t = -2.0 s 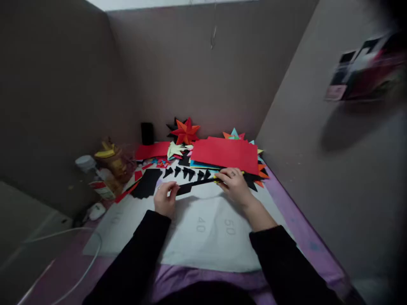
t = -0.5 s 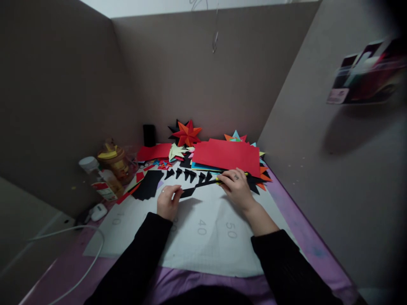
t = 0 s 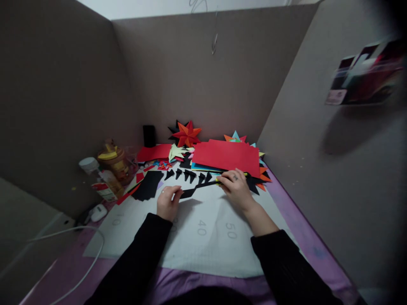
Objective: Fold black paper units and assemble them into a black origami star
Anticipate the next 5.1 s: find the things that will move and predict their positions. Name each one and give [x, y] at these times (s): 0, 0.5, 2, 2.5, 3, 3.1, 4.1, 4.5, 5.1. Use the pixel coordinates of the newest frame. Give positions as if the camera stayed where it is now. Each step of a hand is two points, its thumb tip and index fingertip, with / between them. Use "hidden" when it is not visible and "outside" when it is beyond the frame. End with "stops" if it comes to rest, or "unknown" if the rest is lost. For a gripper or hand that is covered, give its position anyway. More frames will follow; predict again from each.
yellow and black utility knife: [219, 179] [212, 198] [204, 210] [204, 208] [202, 209] [202, 209] [235, 191] [247, 196] [247, 196]
folded black paper square: [187, 193] [183, 199] [181, 203] [179, 204] [181, 204] [180, 205] [180, 203] [181, 201] [191, 198]
left hand: [180, 192]/[181, 189] [190, 186]/[190, 185] [188, 190]/[189, 192] [179, 198]/[185, 200] [174, 204]/[178, 198] [174, 204]/[178, 198] [174, 204]/[178, 198] [176, 195]/[176, 196] [163, 198]/[165, 196]
right hand: [222, 183]/[216, 179] [213, 197]/[207, 192] [205, 213]/[201, 205] [205, 213]/[201, 204] [203, 213]/[198, 204] [203, 213]/[198, 204] [234, 192]/[230, 186] [211, 193]/[208, 186] [196, 197]/[196, 192]

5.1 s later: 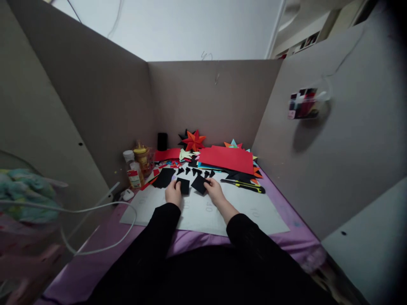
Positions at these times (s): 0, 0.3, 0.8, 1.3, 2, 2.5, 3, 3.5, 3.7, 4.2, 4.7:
folded black paper square: [200, 185] [199, 185] [190, 187] [193, 185] [196, 189] stops
flat black paper square: [183, 186] [172, 191] stops
left hand: [179, 183]/[180, 183] [188, 186]/[185, 176] [188, 184]/[188, 184] [191, 189]/[186, 175] [197, 192]/[198, 190] [195, 190]/[195, 185] [194, 190]/[193, 191] stops
right hand: [204, 183]/[204, 181] [205, 184]/[205, 182] [205, 188]/[200, 181] [200, 189]/[199, 188] [200, 188]/[202, 187] [200, 186]/[202, 185] [200, 187]/[201, 184] [200, 187]/[201, 186] [200, 187]/[201, 186] [201, 187]/[202, 189] [205, 184]/[205, 186]

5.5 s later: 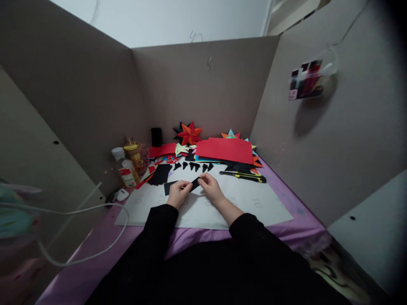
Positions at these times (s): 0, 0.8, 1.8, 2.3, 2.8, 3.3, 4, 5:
right hand: [198, 180]/[199, 180] [200, 178]/[200, 185] [194, 187]/[198, 189] [195, 185]/[198, 187] [195, 185]/[196, 180] [209, 175]/[213, 171] [194, 183]/[196, 184] [200, 180]/[202, 178]

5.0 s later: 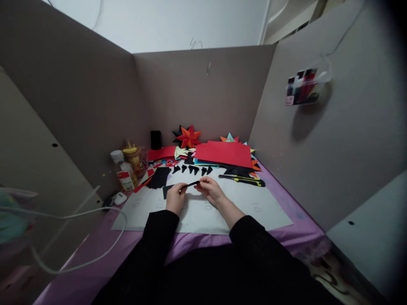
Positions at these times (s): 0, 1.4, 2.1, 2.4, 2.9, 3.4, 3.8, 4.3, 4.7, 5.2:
folded black paper square: [192, 184] [190, 191] [195, 195] stops
left hand: [185, 188]/[188, 186] [183, 191]/[183, 183] [192, 209]/[199, 205] [193, 208]/[197, 207] [195, 210]/[199, 205] [195, 210]/[198, 206] [196, 210]/[200, 202] stops
right hand: [199, 183]/[201, 182] [196, 194]/[193, 197] [202, 199]/[201, 201] [201, 196]/[201, 198] [201, 194]/[201, 196] stops

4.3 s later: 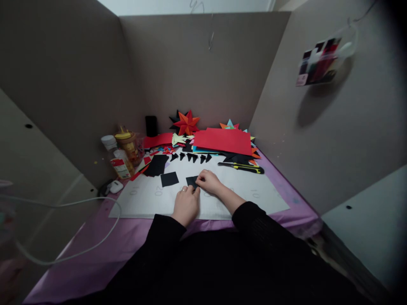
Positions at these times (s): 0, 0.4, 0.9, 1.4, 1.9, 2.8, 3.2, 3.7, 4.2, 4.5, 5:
left hand: [195, 197]/[199, 189] [195, 197]/[199, 189] [196, 197]/[199, 190] [195, 197]/[198, 192] [195, 197]/[198, 192] [195, 197]/[198, 192] [195, 196]/[199, 191] [189, 187]/[193, 187] [188, 191]/[189, 193] [186, 188]/[186, 190] [191, 185]/[190, 188]
right hand: [197, 181]/[198, 183] [197, 181]/[198, 183] [197, 181]/[198, 183] [199, 179]/[201, 175] [199, 179]/[200, 176] [199, 179]/[203, 175] [205, 182]/[197, 182] [201, 185]/[194, 184] [199, 189]/[189, 185] [196, 191]/[190, 191] [198, 194]/[192, 196]

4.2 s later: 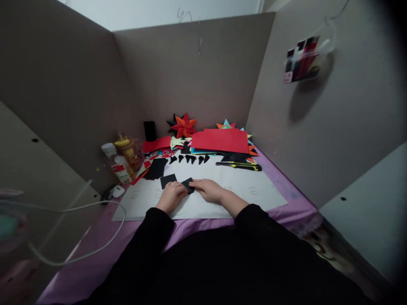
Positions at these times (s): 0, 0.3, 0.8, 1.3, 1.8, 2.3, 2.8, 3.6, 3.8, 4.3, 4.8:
left hand: [187, 192]/[188, 194] [185, 190]/[185, 192] [189, 186]/[189, 189] [188, 191]/[188, 192] [189, 187]/[189, 189] [189, 187]/[188, 189] [189, 187]/[189, 189] [186, 185]/[183, 184] [181, 184]/[181, 181] [182, 187]/[180, 179] [186, 192]/[191, 193]
right hand: [197, 190]/[188, 187] [194, 192]/[188, 192] [197, 195]/[191, 197] [199, 194]/[192, 194] [198, 195]/[192, 197] [198, 194]/[190, 195] [200, 194]/[190, 195] [198, 195]/[189, 196] [197, 195]/[189, 196] [196, 195]/[190, 195] [200, 190]/[195, 193]

